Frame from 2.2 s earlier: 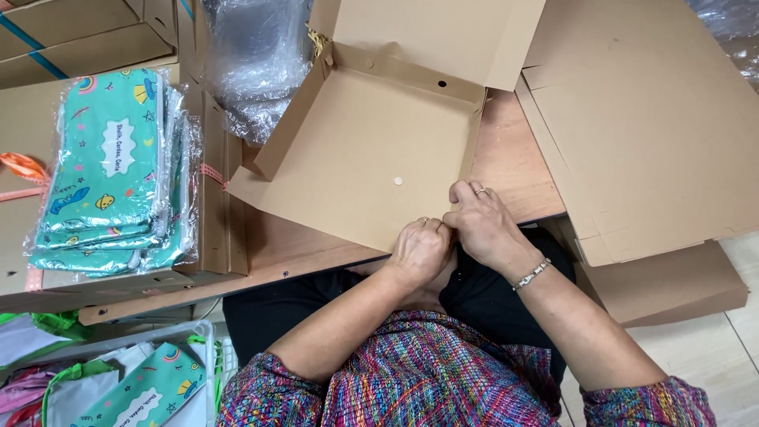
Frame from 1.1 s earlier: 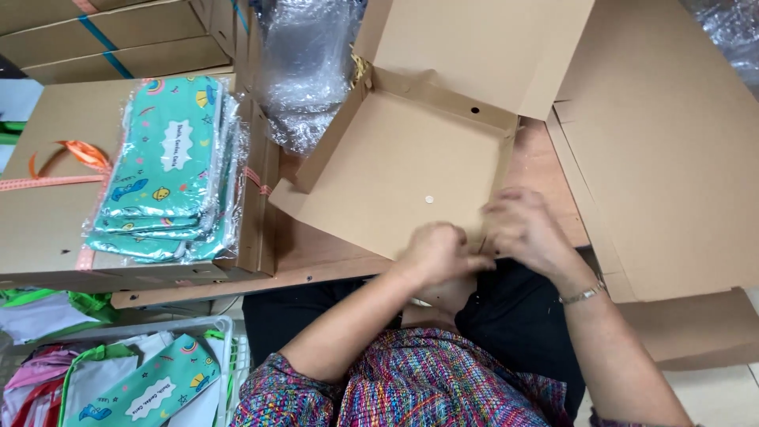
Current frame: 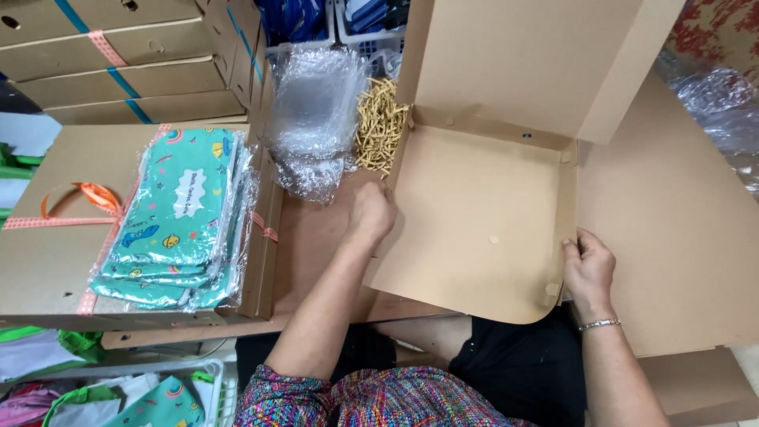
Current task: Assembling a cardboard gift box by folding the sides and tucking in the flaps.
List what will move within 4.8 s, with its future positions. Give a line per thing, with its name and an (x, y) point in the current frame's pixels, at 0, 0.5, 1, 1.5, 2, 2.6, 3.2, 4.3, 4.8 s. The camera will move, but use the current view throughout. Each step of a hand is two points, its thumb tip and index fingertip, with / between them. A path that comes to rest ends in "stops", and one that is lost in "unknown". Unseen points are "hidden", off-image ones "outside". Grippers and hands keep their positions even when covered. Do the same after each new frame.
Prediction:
brown cardboard gift box with open lid: (489, 172) (488, 188) (487, 190) (487, 189) (489, 187) (490, 182) (493, 177) (478, 177) (474, 178)
left hand: (386, 195)/(390, 200) (402, 228)/(394, 214) (405, 243)/(406, 233) (420, 223)/(410, 194) (443, 235)/(451, 222) (457, 236)/(451, 231) (457, 263)/(454, 245) (458, 307)/(458, 281) (446, 283)/(445, 282)
right hand: (569, 243)/(569, 229) (551, 253)/(562, 247) (396, 317)/(399, 276) (434, 269)/(438, 290) (479, 272)/(476, 280) (509, 260)/(504, 265) (495, 252)/(490, 285) (479, 296)/(479, 293) (517, 304)/(509, 300)

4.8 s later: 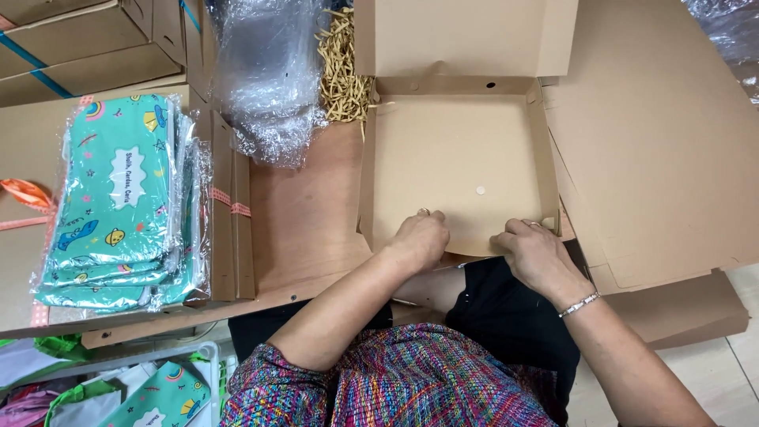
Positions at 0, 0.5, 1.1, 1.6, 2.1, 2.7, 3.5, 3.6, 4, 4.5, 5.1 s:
left hand: (434, 242)/(434, 240) (454, 239)/(456, 237) (434, 236)/(437, 230) (411, 237)/(414, 234) (399, 229)/(404, 228) (416, 230)/(413, 225) (416, 237)/(413, 222) (416, 236)/(413, 224) (417, 238)/(408, 232) (419, 235)/(415, 233) (422, 236)/(417, 233)
right hand: (509, 255)/(501, 252) (510, 244)/(501, 240) (528, 246)/(513, 236) (535, 238)/(524, 233) (520, 238)/(513, 231) (474, 243)/(470, 230) (576, 241)/(559, 223) (572, 237)/(557, 223) (579, 214)/(580, 190) (553, 217)/(552, 220) (545, 206)/(565, 213)

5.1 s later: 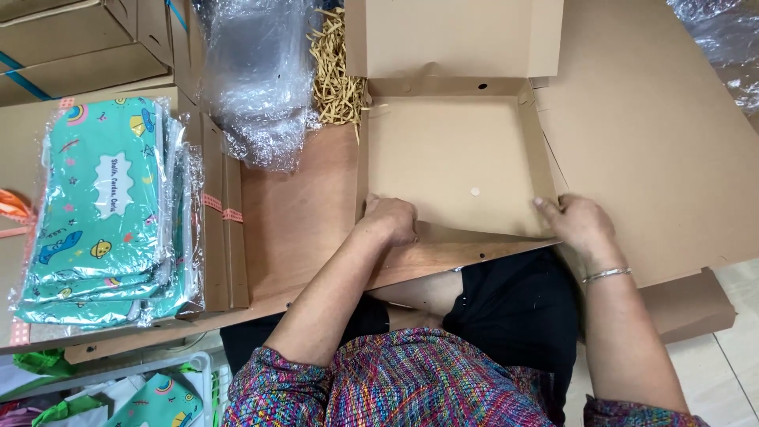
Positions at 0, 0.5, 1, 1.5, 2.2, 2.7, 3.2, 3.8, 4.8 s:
brown cardboard gift box with open lid: (448, 125) (450, 125) (451, 126) (447, 130) (451, 130) (455, 120) (459, 121) (452, 122) (425, 98)
left hand: (414, 238)/(410, 236) (416, 240)/(409, 233) (398, 239)/(401, 230) (364, 216)/(356, 206) (367, 224)/(366, 220) (382, 224)/(381, 226) (387, 148)/(370, 151) (384, 88)/(377, 90) (367, 152)/(342, 118)
right hand: (537, 206)/(557, 212) (552, 164)/(556, 167) (418, 247)/(415, 218) (382, 258)/(384, 240) (379, 239)/(387, 247) (393, 248)/(399, 244) (405, 233)/(412, 251) (418, 261)/(418, 257) (472, 229)/(476, 227)

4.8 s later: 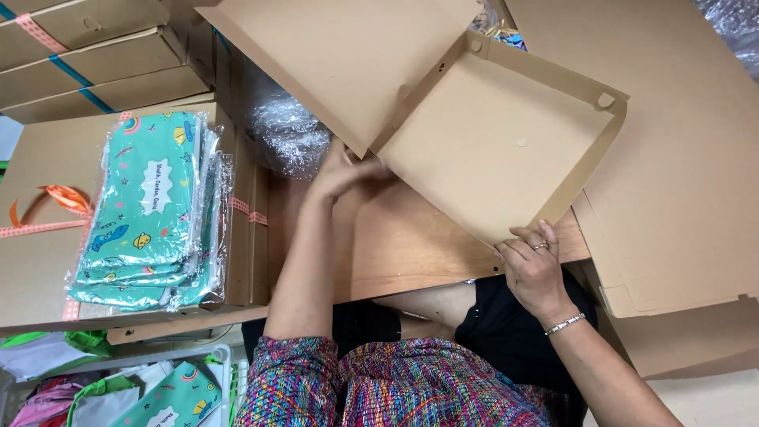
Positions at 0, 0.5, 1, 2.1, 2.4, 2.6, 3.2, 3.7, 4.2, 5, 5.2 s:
brown cardboard gift box with open lid: (448, 116) (429, 101) (410, 116) (406, 116) stops
left hand: (390, 166)/(368, 133) (324, 146)/(308, 131) (446, 208)/(445, 180) (482, 234)/(490, 227) (481, 231)/(484, 233) (479, 224)/(479, 228) (479, 225)/(484, 230) (477, 225)/(481, 227) (479, 222)/(484, 218) (466, 229)/(474, 231) (468, 222)/(474, 219)
right hand: (491, 247)/(497, 245) (493, 237)/(496, 233) (483, 239)/(484, 232) (498, 234)/(501, 220) (494, 241)/(495, 231) (486, 240)/(487, 240) (480, 236)/(483, 233) (483, 238)/(478, 238) (488, 229)/(481, 229) (482, 236)/(481, 241) (483, 236)/(480, 241)

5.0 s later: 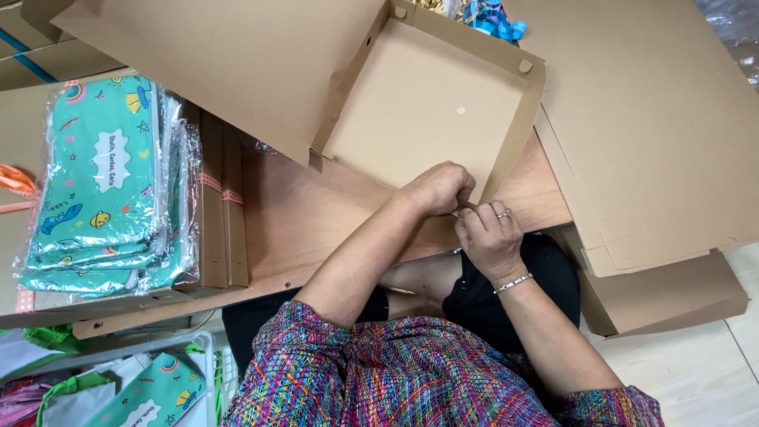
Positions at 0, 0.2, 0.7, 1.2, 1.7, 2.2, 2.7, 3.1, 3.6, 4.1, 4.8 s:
brown cardboard gift box with open lid: (384, 93) (384, 92) (382, 101) (378, 106) (380, 104) (377, 101) (380, 101) (381, 99) (379, 101) stops
left hand: (450, 204)/(459, 206) (452, 197)/(459, 194) (448, 207)/(457, 207) (439, 216)/(452, 215) (446, 211)/(457, 211) (446, 212)/(455, 211) (460, 208)/(468, 204) (453, 207)/(461, 206) (444, 211)/(454, 212) (440, 219)/(454, 215) (437, 227)/(449, 219)
right hand: (467, 209)/(466, 214) (468, 209)/(466, 213) (460, 210)/(460, 213) (455, 217)/(452, 219) (461, 216)/(461, 213) (464, 217)/(467, 220) (470, 213)/(466, 218) (463, 212)/(464, 217) (460, 215)/(459, 218) (459, 219)/(456, 220) (454, 220)/(453, 221)

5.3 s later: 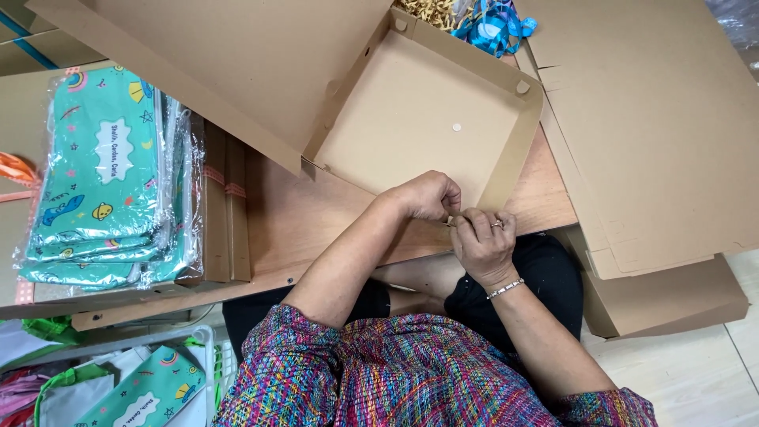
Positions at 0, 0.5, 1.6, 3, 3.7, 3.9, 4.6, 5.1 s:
right hand: (459, 217)/(457, 217) (458, 216)/(455, 218) (456, 218)/(456, 224) (451, 230)/(453, 225) (456, 223)/(452, 234) stops

